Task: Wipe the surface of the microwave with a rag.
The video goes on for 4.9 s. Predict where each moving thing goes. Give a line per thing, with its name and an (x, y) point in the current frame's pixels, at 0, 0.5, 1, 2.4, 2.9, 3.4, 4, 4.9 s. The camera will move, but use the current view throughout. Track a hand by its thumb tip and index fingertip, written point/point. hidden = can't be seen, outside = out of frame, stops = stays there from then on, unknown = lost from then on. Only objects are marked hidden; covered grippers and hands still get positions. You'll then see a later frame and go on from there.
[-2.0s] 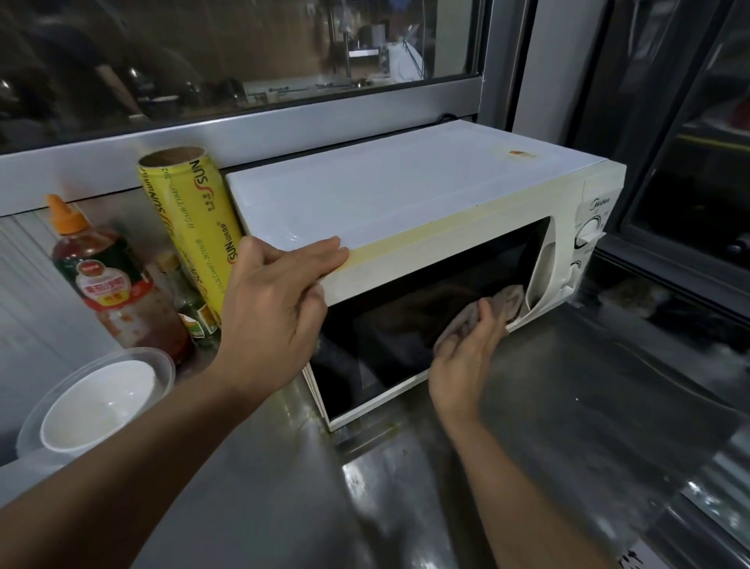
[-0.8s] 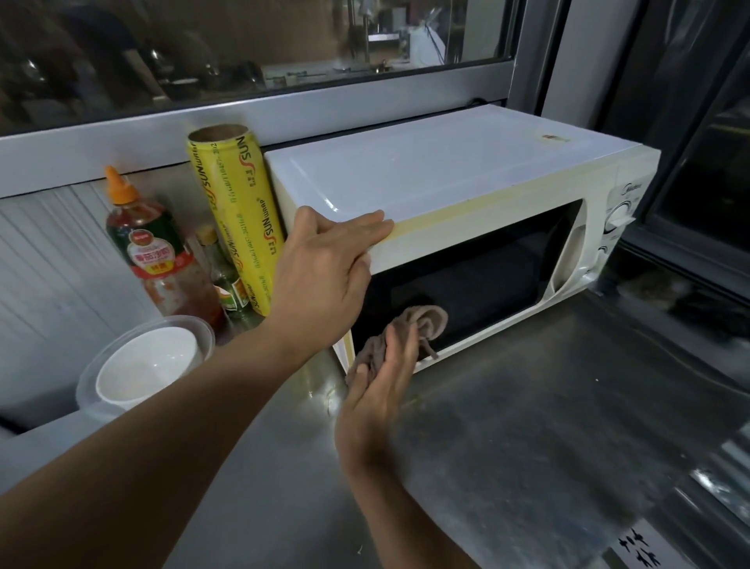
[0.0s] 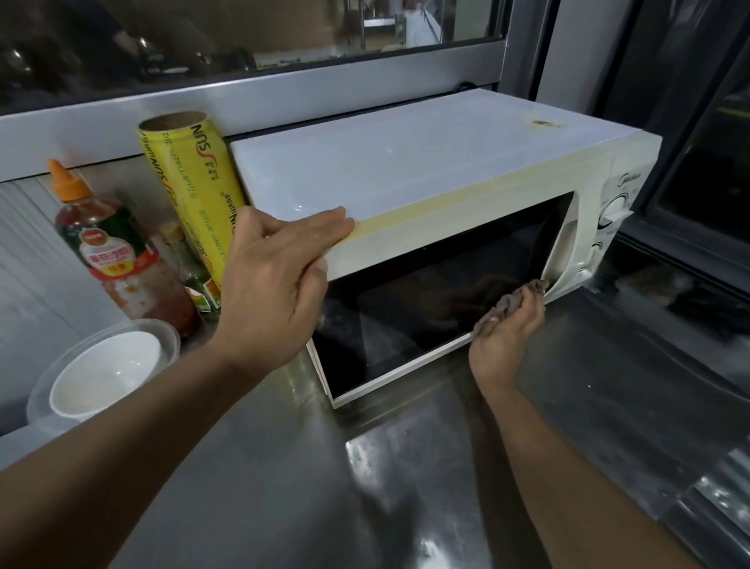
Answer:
brown rag: (506, 306) (406, 359) (390, 402) (413, 404) (293, 466) (297, 509) (170, 556) (70, 405)
left hand: (313, 251)/(347, 217) (316, 254)/(350, 219) (310, 262)/(348, 222) (306, 462)/(301, 387) (202, 524)/(212, 450) outside/(40, 535) outside outside
right hand: (495, 320)/(523, 282) (382, 385)/(401, 347) (393, 413)/(384, 380) (424, 406)/(402, 374) (313, 487)/(284, 454) (330, 510)/(285, 478) (193, 568)/(149, 518) (72, 448)/(80, 366)

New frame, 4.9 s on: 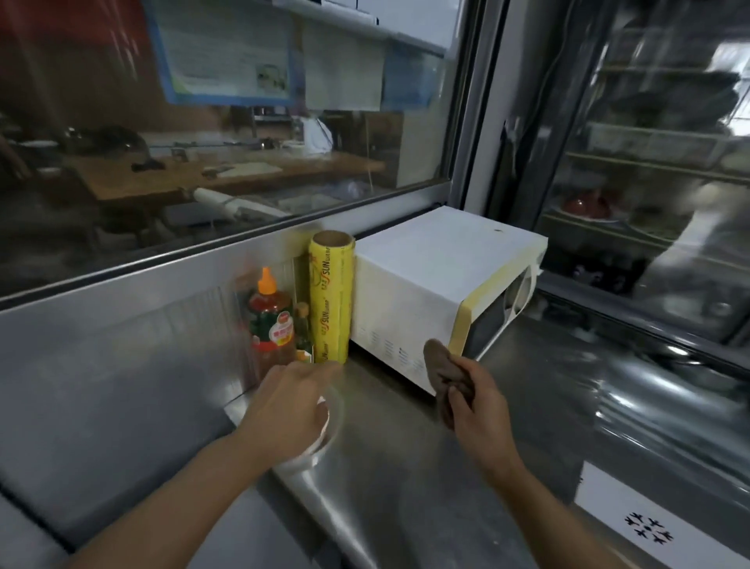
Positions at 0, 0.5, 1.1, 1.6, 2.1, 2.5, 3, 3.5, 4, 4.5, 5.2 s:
brown rag: (444, 375) (418, 304) (449, 304) (429, 352) (410, 336) (399, 316) (386, 296) (386, 281) (384, 317) (381, 337) (420, 328)
left hand: (326, 406)/(342, 376) (348, 294)/(365, 267) (363, 277)/(380, 259) (366, 283)/(392, 258) (370, 278)/(386, 260) (348, 286)/(382, 255) (344, 284)/(384, 246) (338, 280)/(375, 252) (337, 281)/(372, 254) (339, 292)/(372, 262) (353, 294)/(385, 255)
right hand: (456, 390)/(448, 356) (423, 316)/(423, 291) (454, 329)/(427, 298) (427, 374)/(406, 348) (401, 352)/(387, 332) (391, 334)/(377, 312) (373, 305)/(368, 290) (374, 296)/(366, 276) (373, 325)/(368, 316) (372, 348)/(364, 337) (416, 348)/(401, 323)

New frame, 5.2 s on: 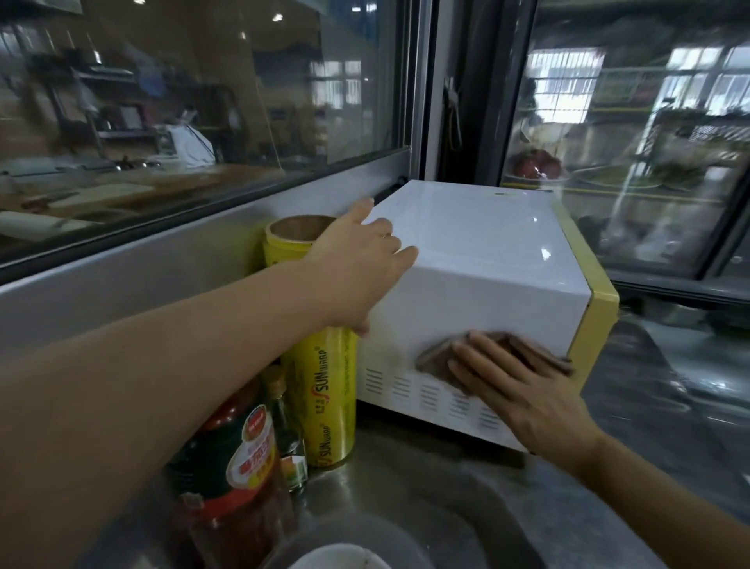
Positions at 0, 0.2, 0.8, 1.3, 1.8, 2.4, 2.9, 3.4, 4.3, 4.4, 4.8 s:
brown rag: (492, 354) (491, 389) (536, 434) (412, 392) (453, 409) (471, 417) (578, 449) (645, 361) (587, 330) (580, 342) (552, 408)
left hand: (371, 328)/(411, 244) (375, 333)/(420, 244) (376, 312)/(424, 245) (372, 301)/(424, 241) (371, 308)/(422, 243) (374, 314)/(421, 246) (379, 328)/(420, 248) (411, 300)/(462, 235) (442, 304)/(473, 246) stops
right hand: (495, 390)/(456, 354) (505, 429)/(454, 398) (549, 466)/(492, 434) (403, 418)/(382, 397) (448, 434)/(423, 413) (465, 445)/(425, 415) (573, 500)/(535, 463) (664, 389)/(691, 336) (570, 330)/(626, 293) (564, 341)/(610, 312) (540, 412)/(562, 377)

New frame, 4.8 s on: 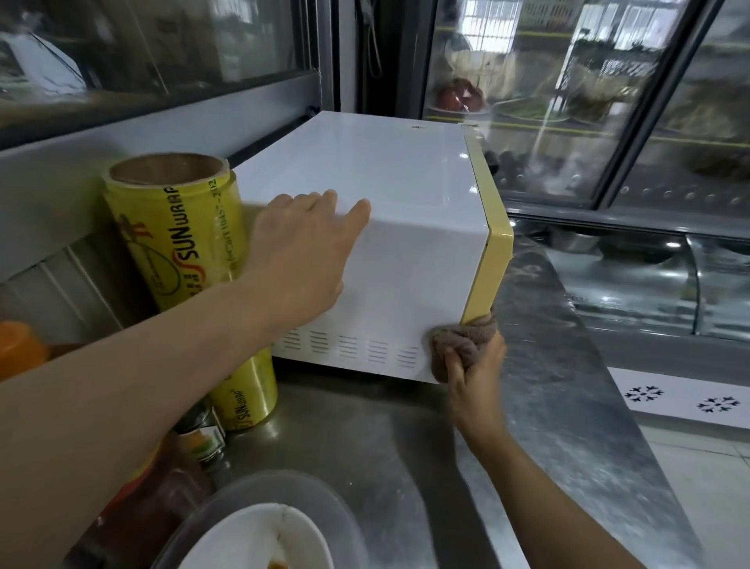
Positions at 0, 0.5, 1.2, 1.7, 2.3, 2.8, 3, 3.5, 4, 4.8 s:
brown rag: (459, 344) (453, 378) (447, 235) (341, 215) (335, 233) (412, 252) (423, 275) (482, 393) (558, 353) hidden
left hand: (340, 249)/(368, 184) (339, 258)/(364, 186) (261, 258)/(293, 184) (240, 263)/(291, 147) (238, 260)/(289, 142) (263, 258)/(297, 186) (299, 266)/(326, 199) (322, 304)/(331, 210) (473, 419)/(416, 286) unknown
right hand: (449, 348)/(467, 314) (437, 383)/(447, 369) (471, 270)/(461, 201) (308, 247)/(302, 189) (313, 279)/(277, 239) (403, 295)/(364, 253) (414, 322)/(377, 280) (499, 438)/(469, 403) (566, 359)/(553, 317) unknown

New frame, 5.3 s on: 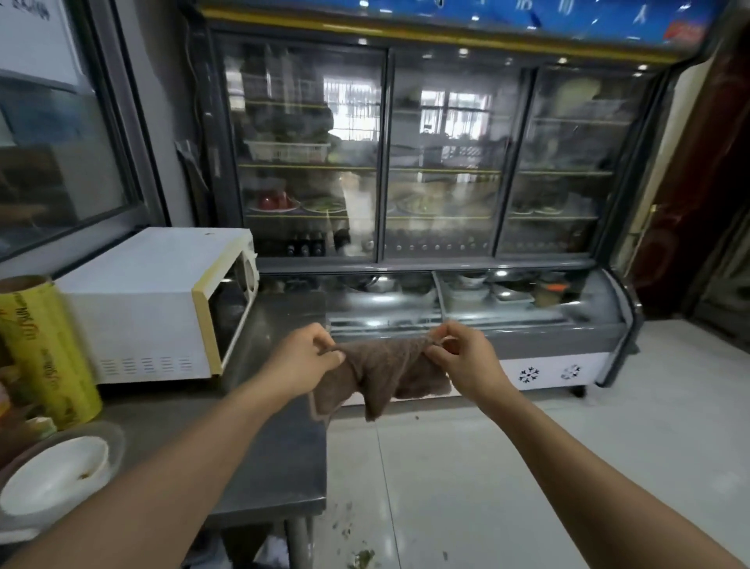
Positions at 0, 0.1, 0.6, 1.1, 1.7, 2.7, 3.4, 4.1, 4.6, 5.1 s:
brown rag: (379, 372) (414, 374) (520, 342) (516, 306) (466, 259) (393, 261) (361, 310) (348, 374) (322, 418) (307, 437)
left hand: (344, 351)/(336, 351) (381, 349)/(377, 343) (514, 326)/(515, 320) (508, 305)/(504, 287) (452, 245)/(452, 247) (392, 260)/(392, 257) (359, 312)/(352, 315) (347, 382)/(347, 379) (320, 427)/(319, 426) (306, 445)/(300, 449)
right hand: (426, 347)/(429, 348) (462, 336)/(462, 341) (573, 314)/(557, 316) (534, 288)/(529, 269) (490, 233)/(491, 234) (402, 250)/(401, 248) (363, 294)/(358, 292) (350, 360)/(340, 360) (323, 403)/(317, 404) (315, 421)/(302, 421)

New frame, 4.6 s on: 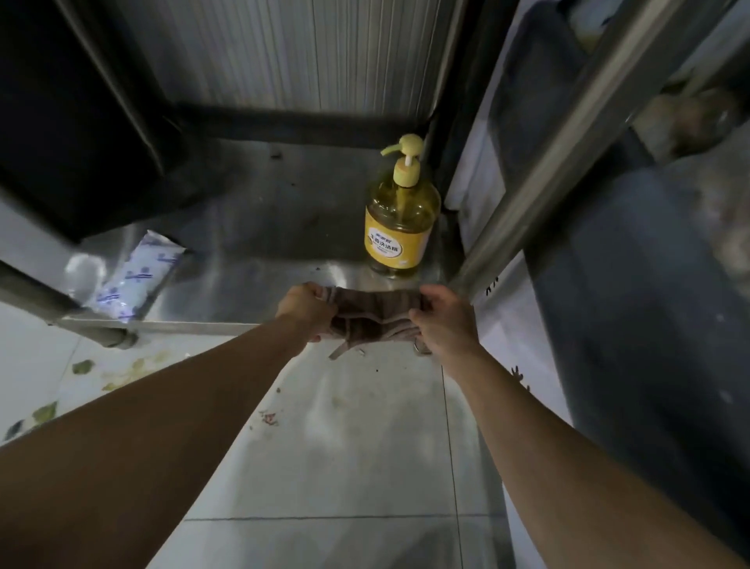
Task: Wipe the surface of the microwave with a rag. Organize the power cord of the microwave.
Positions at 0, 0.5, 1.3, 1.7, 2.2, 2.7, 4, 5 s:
brown rag: (373, 317) (365, 302) (379, 265) (379, 265) (379, 265) hidden hidden hidden
left hand: (330, 303)/(333, 301) (330, 293)/(329, 285) (259, 291)/(248, 243) unknown
right hand: (409, 311)/(408, 292) (393, 313)/(399, 284) (392, 337)/(456, 232) unknown

